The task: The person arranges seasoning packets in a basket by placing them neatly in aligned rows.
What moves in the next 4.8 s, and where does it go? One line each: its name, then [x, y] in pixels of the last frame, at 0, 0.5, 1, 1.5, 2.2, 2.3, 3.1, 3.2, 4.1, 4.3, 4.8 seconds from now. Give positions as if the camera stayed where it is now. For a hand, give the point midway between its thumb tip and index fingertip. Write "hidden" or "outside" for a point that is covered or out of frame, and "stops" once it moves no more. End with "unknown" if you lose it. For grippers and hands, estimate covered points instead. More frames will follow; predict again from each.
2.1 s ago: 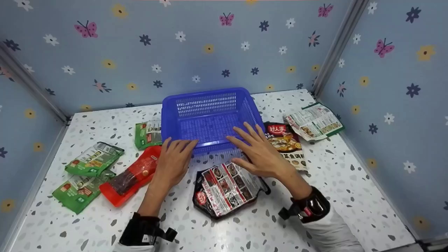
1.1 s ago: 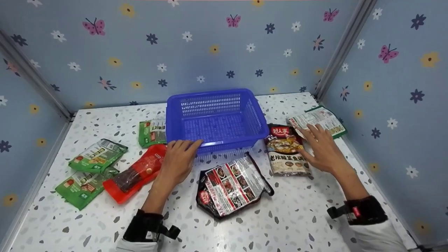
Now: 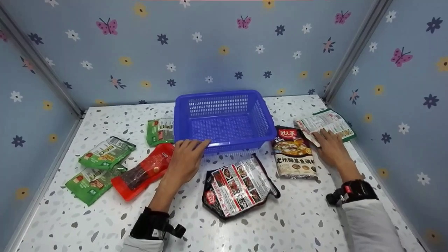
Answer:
white and green mushroom soup packet: [325, 126] [325, 126] [327, 125] [326, 121] [331, 116] [329, 115] [279, 87] [274, 85] [255, 102] stops
right hand: [306, 135] [309, 135] [322, 131] [333, 117] [346, 109] [345, 107] [291, 77] [283, 76] [257, 92] [256, 94] [254, 104]

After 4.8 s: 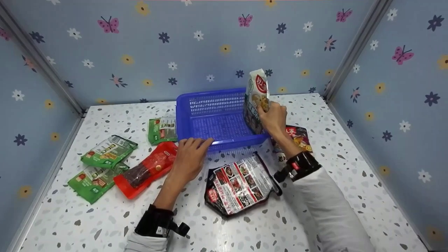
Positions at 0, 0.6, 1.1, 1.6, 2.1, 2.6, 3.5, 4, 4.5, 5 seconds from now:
right hand: [256, 102] [256, 106] [256, 99] [256, 105] [273, 115] [301, 123] [297, 135] [294, 139] stops

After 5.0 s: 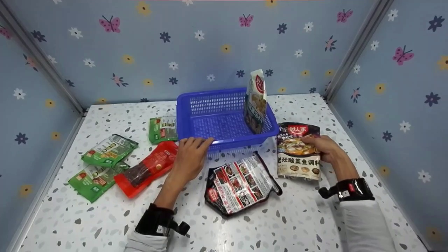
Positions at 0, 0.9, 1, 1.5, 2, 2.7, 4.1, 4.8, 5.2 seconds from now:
dark purple and cream pickled fish seasoning packet: [299, 150] [305, 151] [306, 150] [312, 149] [314, 145] [304, 132] [242, 90] [240, 100] [241, 102]
right hand: [295, 137] [304, 136] [305, 134] [312, 130] [312, 128] [308, 115] [245, 82] [240, 92] [240, 92]

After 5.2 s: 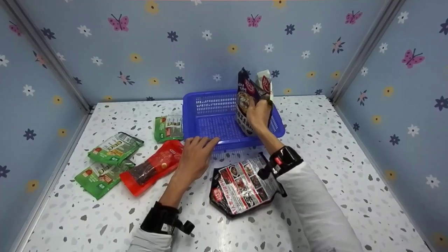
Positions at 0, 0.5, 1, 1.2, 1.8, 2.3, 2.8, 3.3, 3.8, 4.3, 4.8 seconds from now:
right hand: [247, 93] [245, 102] [246, 105] [246, 104] [245, 102] [244, 106] [246, 102] [249, 106] [257, 114] [251, 136] [232, 171]

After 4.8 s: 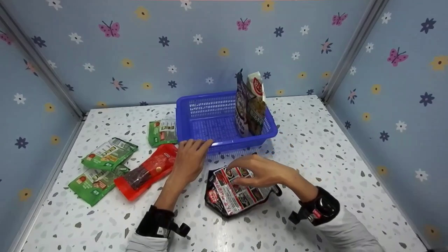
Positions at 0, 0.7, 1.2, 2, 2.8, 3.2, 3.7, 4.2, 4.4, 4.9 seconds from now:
black and red boiled fish seasoning packet: [239, 186] [240, 187] [240, 189] [246, 193] [236, 178] [229, 150] [227, 129] [231, 124] [229, 125] [228, 126]
left hand: [206, 142] [206, 142] [206, 142] [205, 143] [206, 142] [205, 139] [187, 124] [212, 134] [218, 137] [219, 139]
right hand: [226, 172] [217, 176] [216, 172] [227, 174] [231, 154] [234, 127] [241, 111] [246, 107] stops

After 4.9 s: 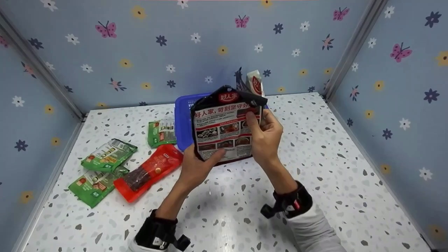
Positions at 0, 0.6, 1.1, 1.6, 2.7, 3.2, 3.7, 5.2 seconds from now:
black and red boiled fish seasoning packet: [226, 127] [224, 127] [197, 116] [194, 114] [213, 122] [214, 123] [217, 119] [250, 102]
left hand: [218, 140] [217, 141] [194, 127] [181, 124] [196, 131] [200, 132] [205, 133] [204, 141]
right hand: [243, 110] [242, 111] [241, 109] [208, 122] [214, 124] [221, 121] [224, 121] [253, 106]

